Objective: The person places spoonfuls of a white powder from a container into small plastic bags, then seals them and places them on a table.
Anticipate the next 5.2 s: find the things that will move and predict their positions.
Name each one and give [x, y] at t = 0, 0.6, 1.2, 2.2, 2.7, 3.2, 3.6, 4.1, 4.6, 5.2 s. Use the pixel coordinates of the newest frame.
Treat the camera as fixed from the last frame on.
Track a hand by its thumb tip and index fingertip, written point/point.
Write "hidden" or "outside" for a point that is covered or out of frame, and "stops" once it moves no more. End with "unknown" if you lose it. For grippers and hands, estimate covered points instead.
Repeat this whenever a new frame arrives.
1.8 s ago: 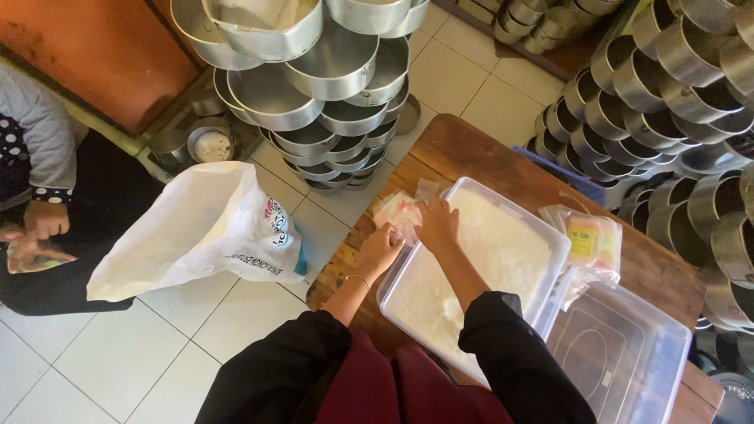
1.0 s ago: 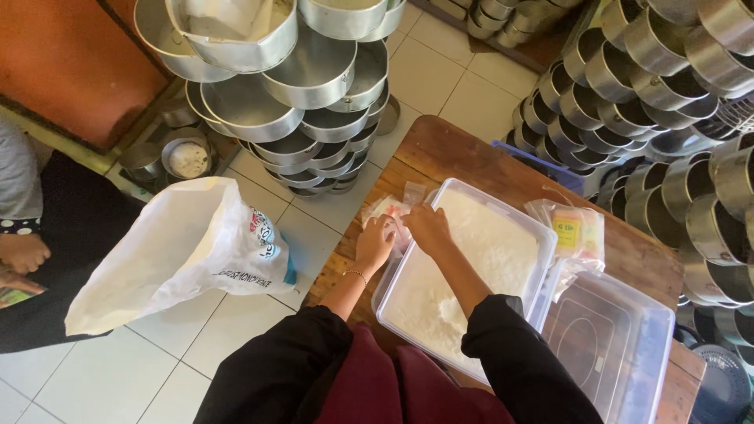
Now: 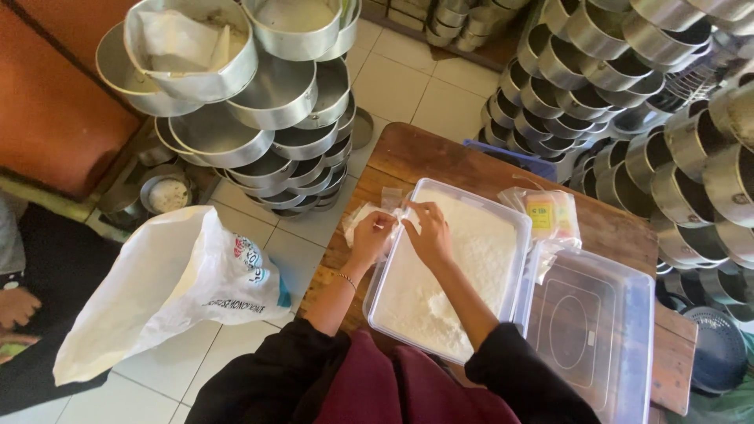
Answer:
small clear zip bag: [406, 218] [443, 267] [459, 293] [460, 297] [450, 290] [436, 281] [434, 282] [428, 278] stops
left hand: [394, 224]/[395, 221] [445, 266]/[442, 265] [464, 292]/[459, 293] [456, 305]/[465, 295] [449, 292]/[452, 289] [437, 281]/[440, 277] [436, 281]/[438, 277] [428, 276]/[431, 272] stops
right hand: [404, 222]/[405, 206] [444, 276]/[449, 274] [461, 299]/[464, 297] [465, 304]/[467, 306] [479, 322]/[484, 322] [487, 342]/[490, 344] [503, 325]/[496, 319] [501, 324]/[487, 320] [507, 325]/[490, 319] [523, 324]/[503, 318]

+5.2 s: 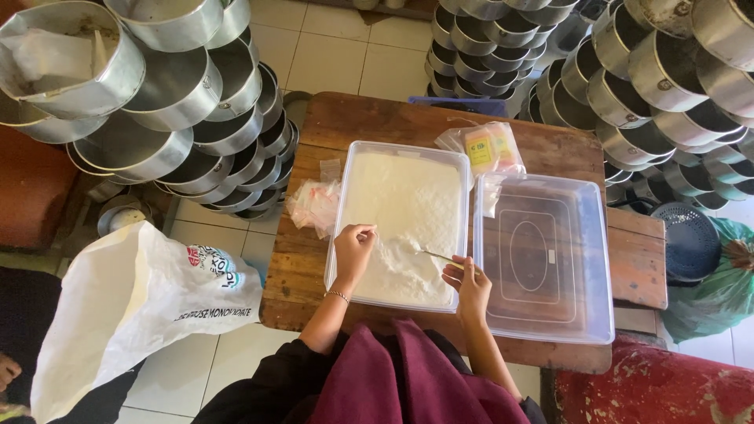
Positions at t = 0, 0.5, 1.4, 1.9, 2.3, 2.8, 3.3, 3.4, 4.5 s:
small clear zip bag: [373, 236] [383, 236] [393, 236] [396, 232] [395, 235] [384, 233] stops
metal spoon: [441, 256] [429, 245] [414, 231] [403, 228] [399, 231] [447, 243] [431, 269] stops
left hand: [373, 234]/[376, 229] [385, 237]/[386, 234] [395, 235]/[396, 233] [402, 231]/[398, 233] [400, 232]/[397, 228] [384, 229]/[382, 226] [377, 229]/[376, 227] stops
right hand: [473, 259]/[455, 259] [470, 239]/[451, 245] [427, 217]/[421, 228] [404, 225]/[409, 231] [407, 228]/[412, 236] [469, 237]/[459, 248] [453, 274]/[441, 272] [450, 272]/[438, 270] [464, 266]/[449, 266]

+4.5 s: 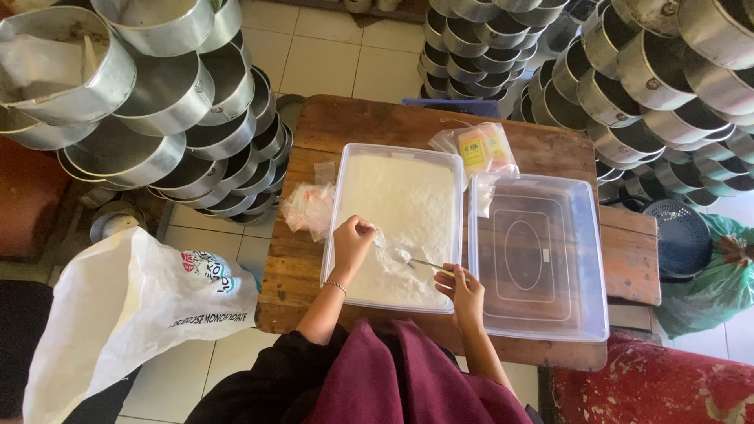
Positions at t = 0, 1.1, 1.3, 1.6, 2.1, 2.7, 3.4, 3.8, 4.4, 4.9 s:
small clear zip bag: [375, 236] [391, 237] [394, 238] [394, 237] [393, 234] [396, 237] [399, 237] [398, 237] [389, 239] [388, 243]
metal spoon: [430, 265] [428, 235] [424, 232] [408, 232] [396, 230] [399, 237] [402, 241] [400, 242] [438, 260] [432, 293]
left hand: [375, 232]/[371, 230] [390, 237]/[387, 236] [392, 237]/[388, 237] [394, 235]/[389, 237] [396, 236]/[393, 237] [400, 236]/[398, 236] [400, 238]/[398, 236] [400, 239]/[397, 236] [389, 233]/[385, 232] [385, 239]/[383, 238]
right hand: [460, 267]/[446, 266] [455, 224]/[443, 230] [444, 219]/[434, 226] [416, 217]/[414, 226] [395, 217]/[400, 228] [397, 212]/[405, 225] [401, 218]/[410, 230] [401, 222]/[409, 230] [461, 269]/[456, 268] [453, 307]/[455, 307]

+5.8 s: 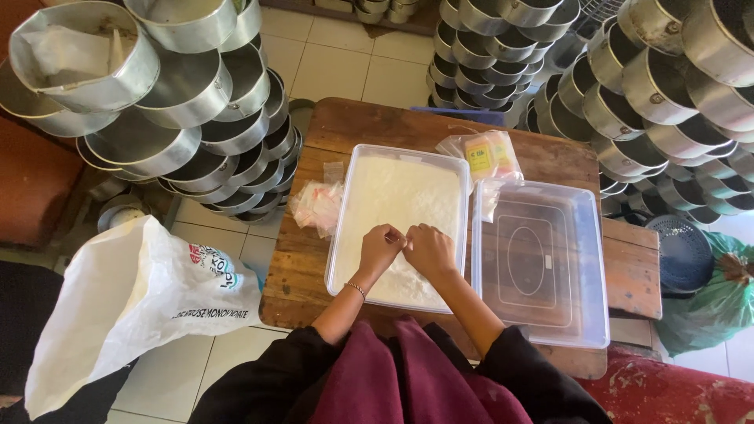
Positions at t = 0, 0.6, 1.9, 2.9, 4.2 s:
small clear zip bag: [404, 245] [406, 241] [406, 243] [407, 245] [474, 230]
left hand: [404, 245]/[401, 241] [410, 236]/[404, 236] [404, 240]/[405, 235] [404, 239]/[401, 235] [478, 225]/[477, 221]
right hand: [409, 243]/[412, 243] [412, 243]/[411, 238] [414, 238]/[417, 238] [414, 239]/[417, 238] [492, 223]/[491, 223]

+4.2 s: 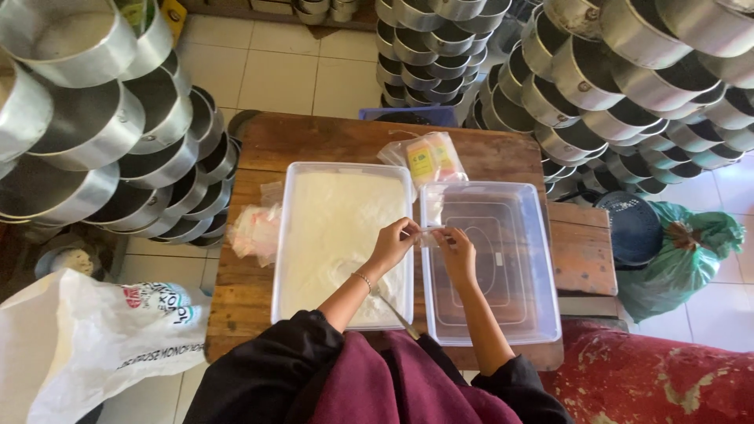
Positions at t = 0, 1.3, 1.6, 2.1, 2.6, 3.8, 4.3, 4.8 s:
small clear zip bag: [426, 238] [440, 220] stops
small clear zip bag: hidden hidden hidden hidden hidden [249, 240] [304, 245] [350, 266]
left hand: [422, 237]/[421, 233] [432, 217]/[437, 209] [399, 214]/[399, 205] [278, 239]/[275, 227] [242, 260]/[243, 256] [247, 246]/[245, 243] [300, 257]/[292, 251] [341, 274]/[343, 267]
right hand: [436, 233]/[436, 233] [443, 216]/[452, 212] [449, 199]/[456, 191] [305, 232]/[301, 224] [260, 259]/[261, 251] [250, 246]/[255, 242] [305, 261]/[309, 257] [349, 283]/[349, 277]

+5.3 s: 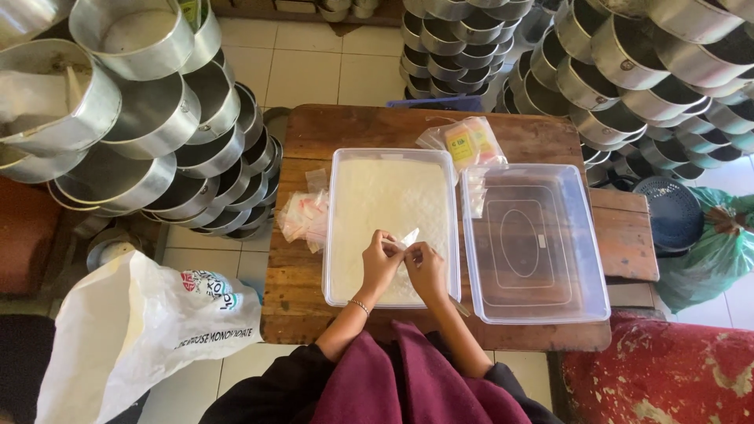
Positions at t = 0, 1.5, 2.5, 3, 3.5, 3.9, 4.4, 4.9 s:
metal spoon: [461, 309] hidden [429, 261] [419, 257] [430, 258] [434, 257] [436, 252] [424, 249]
small clear zip bag: [408, 239] [403, 249] [376, 246] [375, 244] [374, 242] [377, 242] stops
left hand: [407, 251]/[394, 243] [393, 253]/[392, 245] [373, 245]/[372, 246] [373, 246]/[370, 244] [374, 244]/[372, 243] [374, 242]/[374, 241] [375, 238]/[374, 237] [383, 237]/[380, 238]
right hand: [408, 257]/[409, 255] [409, 257]/[411, 239] [450, 261]/[442, 260] [443, 258]/[426, 253] [465, 257]/[445, 256] [469, 258]/[450, 256] [478, 252]/[458, 255] [462, 252]/[443, 255]

